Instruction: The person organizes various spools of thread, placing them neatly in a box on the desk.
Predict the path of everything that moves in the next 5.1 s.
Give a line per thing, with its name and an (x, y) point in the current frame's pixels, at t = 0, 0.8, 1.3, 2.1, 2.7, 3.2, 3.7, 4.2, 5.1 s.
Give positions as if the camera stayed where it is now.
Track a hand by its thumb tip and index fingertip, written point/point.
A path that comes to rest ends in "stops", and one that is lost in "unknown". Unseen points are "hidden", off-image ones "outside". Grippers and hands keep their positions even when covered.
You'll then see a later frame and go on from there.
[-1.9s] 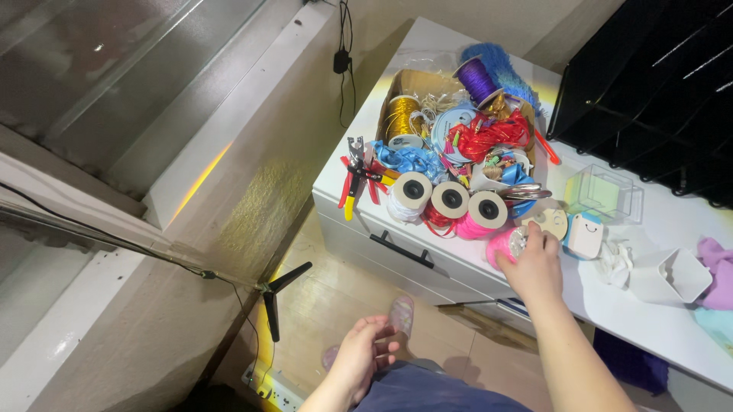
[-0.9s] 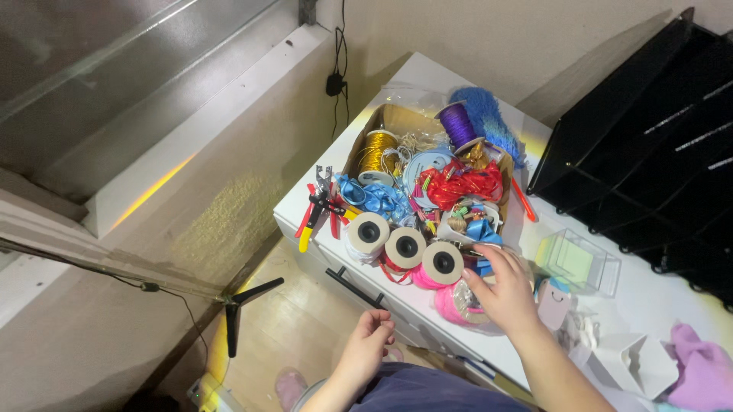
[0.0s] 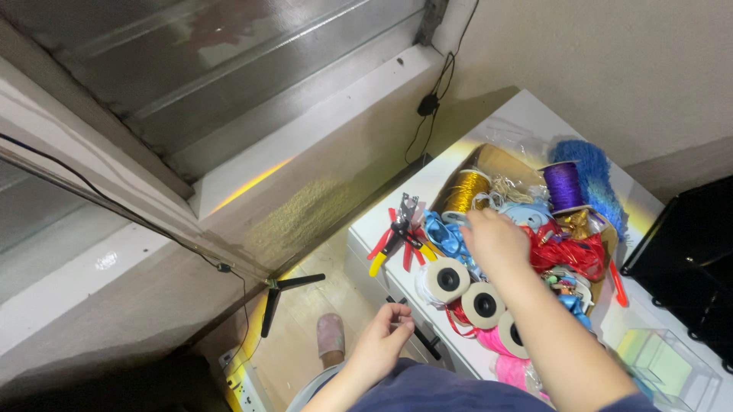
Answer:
gold cord spool: (465, 196) (475, 197) (502, 239) (492, 349) (466, 405) (615, 287) (466, 389) (532, 335) (509, 368)
left hand: (409, 323)/(409, 317) (366, 299)/(368, 295) (416, 252)/(420, 242) (429, 319)/(462, 290) (460, 325)/(466, 340) (446, 369)/(437, 373) (467, 279)/(465, 280) (462, 356)/(461, 358) (466, 377)/(465, 372)
right hand: (464, 230)/(470, 223) (491, 200)/(503, 187) (536, 271)/(557, 253) (511, 396)/(522, 331) outside/(489, 355) (609, 329)/(674, 307) outside/(499, 368) (564, 394)/(575, 318) (552, 398)/(516, 320)

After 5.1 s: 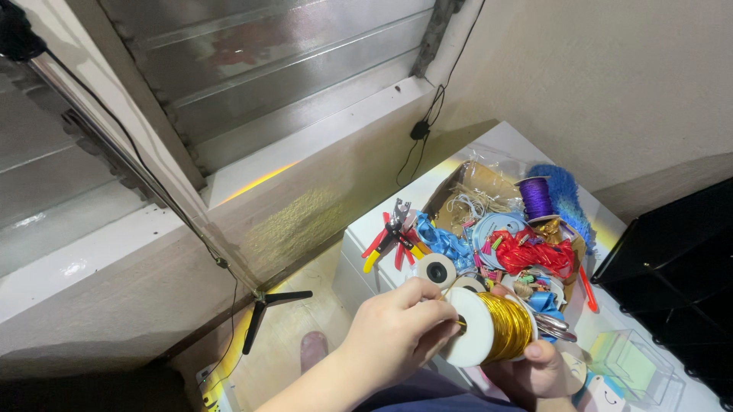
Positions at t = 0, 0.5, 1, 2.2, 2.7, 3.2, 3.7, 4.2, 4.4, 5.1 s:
gold cord spool: (490, 327) (497, 327) (500, 322) (512, 317) (441, 319) (455, 354) (458, 332) (463, 346) (463, 339) (449, 312)
left hand: (453, 322)/(452, 317) (464, 326)/(469, 316) (465, 319)/(467, 316) (368, 285)/(375, 290) (429, 367)/(427, 364) (414, 337)/(422, 329) (447, 353)/(448, 352) (451, 334)/(431, 335) (451, 346)/(437, 331) (421, 326)/(411, 321)
right hand: (526, 347)/(495, 288) (533, 350)/(505, 293) (536, 344)/(505, 288) (567, 338)/(521, 285) (458, 350)/(465, 293) (497, 379)/(473, 311) (480, 353)/(478, 310) (480, 362)/(478, 320) (479, 355)/(479, 317) (459, 340)/(473, 298)

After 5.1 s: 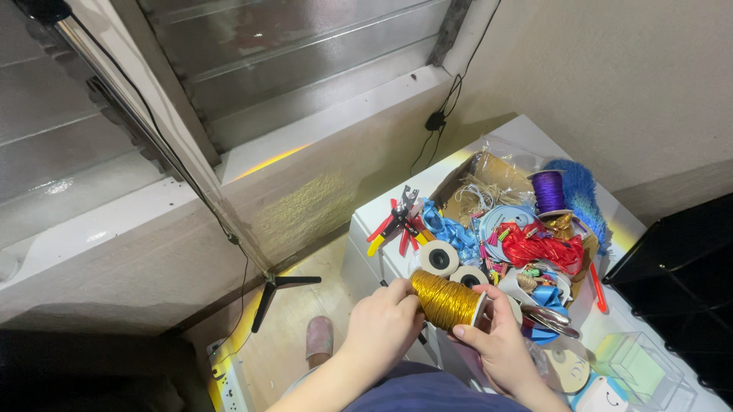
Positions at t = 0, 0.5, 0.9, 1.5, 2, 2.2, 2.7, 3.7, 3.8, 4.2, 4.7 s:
gold cord spool: (447, 302) (449, 291) (442, 306) (443, 338) (428, 349) (430, 348) (435, 344) (426, 353) (426, 353) (424, 354) (433, 350)
left hand: (418, 313)/(408, 308) (421, 301)/(413, 300) (419, 321)/(412, 316) (417, 283)/(425, 281) (412, 315)/(410, 321) (416, 317)/(418, 318) (429, 330)/(421, 321) (410, 333)/(418, 330) (410, 334)/(416, 330) (406, 336)/(414, 332) (421, 325)/(418, 329)
right hand: (455, 330)/(474, 290) (457, 318)/(479, 286) (453, 330)/(465, 290) (482, 347)/(456, 300) (457, 374)/(449, 313) (463, 378)/(450, 315) (465, 370)/(453, 311) (457, 380)/(445, 320) (456, 380)/(446, 319) (455, 380)/(445, 319) (463, 373)/(452, 317)

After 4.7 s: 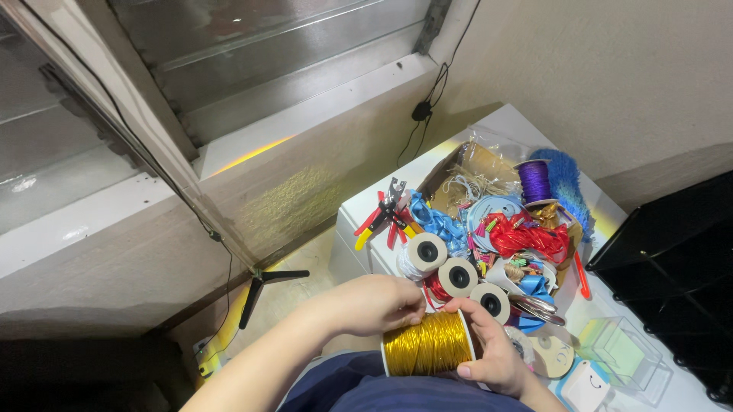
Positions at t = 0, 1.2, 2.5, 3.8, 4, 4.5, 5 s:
gold cord spool: (427, 343) (434, 329) (447, 320) (424, 343) (428, 341) (426, 343) (447, 316)
left hand: (415, 319)/(412, 323) (406, 327)/(402, 320) (430, 325)/(448, 307) (446, 313)/(443, 307) (443, 298)/(425, 302) (442, 305)/(434, 307) (447, 335)/(439, 296)
right hand: (458, 367)/(446, 309) (446, 357)/(449, 302) (454, 347)/(461, 294) (447, 367)/(447, 307) (451, 369)/(447, 314) (448, 369)/(445, 316) (462, 344)/(472, 292)

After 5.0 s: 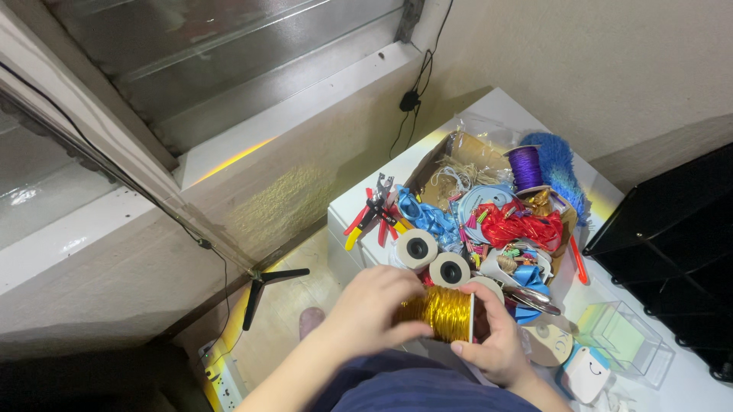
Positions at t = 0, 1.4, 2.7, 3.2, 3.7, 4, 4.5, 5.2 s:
gold cord spool: (435, 314) (458, 361) (458, 363) (488, 338) (448, 303) (458, 317) (464, 343) (400, 320)
left hand: (433, 336)/(424, 295) (458, 259)/(448, 261) (467, 335)/(468, 296) (466, 362)/(466, 304) (425, 307)/(419, 303) (430, 313)/(446, 310) (433, 337)/(472, 353) (372, 315)/(413, 337)
right hand: (451, 342)/(460, 287) (489, 392)/(482, 331) (489, 396)/(480, 330) (513, 363)/(511, 304) (493, 356)/(485, 343) (489, 363)/(480, 349) (479, 378)/(473, 375) (418, 351)/(421, 352)

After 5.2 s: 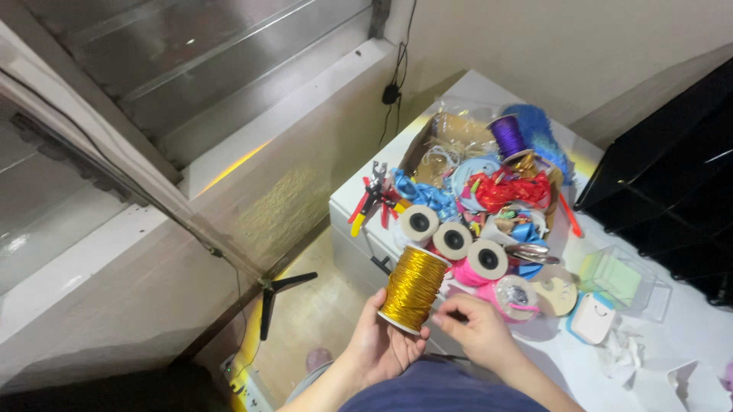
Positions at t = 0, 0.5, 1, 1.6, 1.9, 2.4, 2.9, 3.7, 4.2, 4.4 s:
gold cord spool: (413, 288) (374, 310) (394, 335) (538, 338) (545, 311) (553, 305) stops
purple cord spool: (508, 137) (508, 137) (508, 137) (508, 137) (508, 137) (508, 137) (508, 139) (427, 220) (399, 228) (397, 233)
red ribbon bundle: (508, 191) (508, 191) (508, 191) (508, 191) (508, 191) (508, 191) (508, 191) (508, 191) (499, 202) (491, 199)
left hand: (387, 289)/(427, 303) (349, 301)/(381, 324) (376, 310)/(388, 320) (423, 308)/(426, 310) (449, 307)/(453, 309) (443, 299)/(438, 295) (410, 256)/(411, 254) (445, 226)/(405, 192) (407, 241)/(379, 219) (405, 248)/(379, 230)
right hand: (434, 316)/(437, 317) (442, 293)/(428, 288) (409, 340)/(422, 304) (531, 340)/(561, 314) (524, 316)/(549, 285) (537, 253)/(542, 229) (511, 142)/(519, 125) (457, 213)/(423, 194) (468, 193)/(478, 155) (462, 181)/(474, 153)

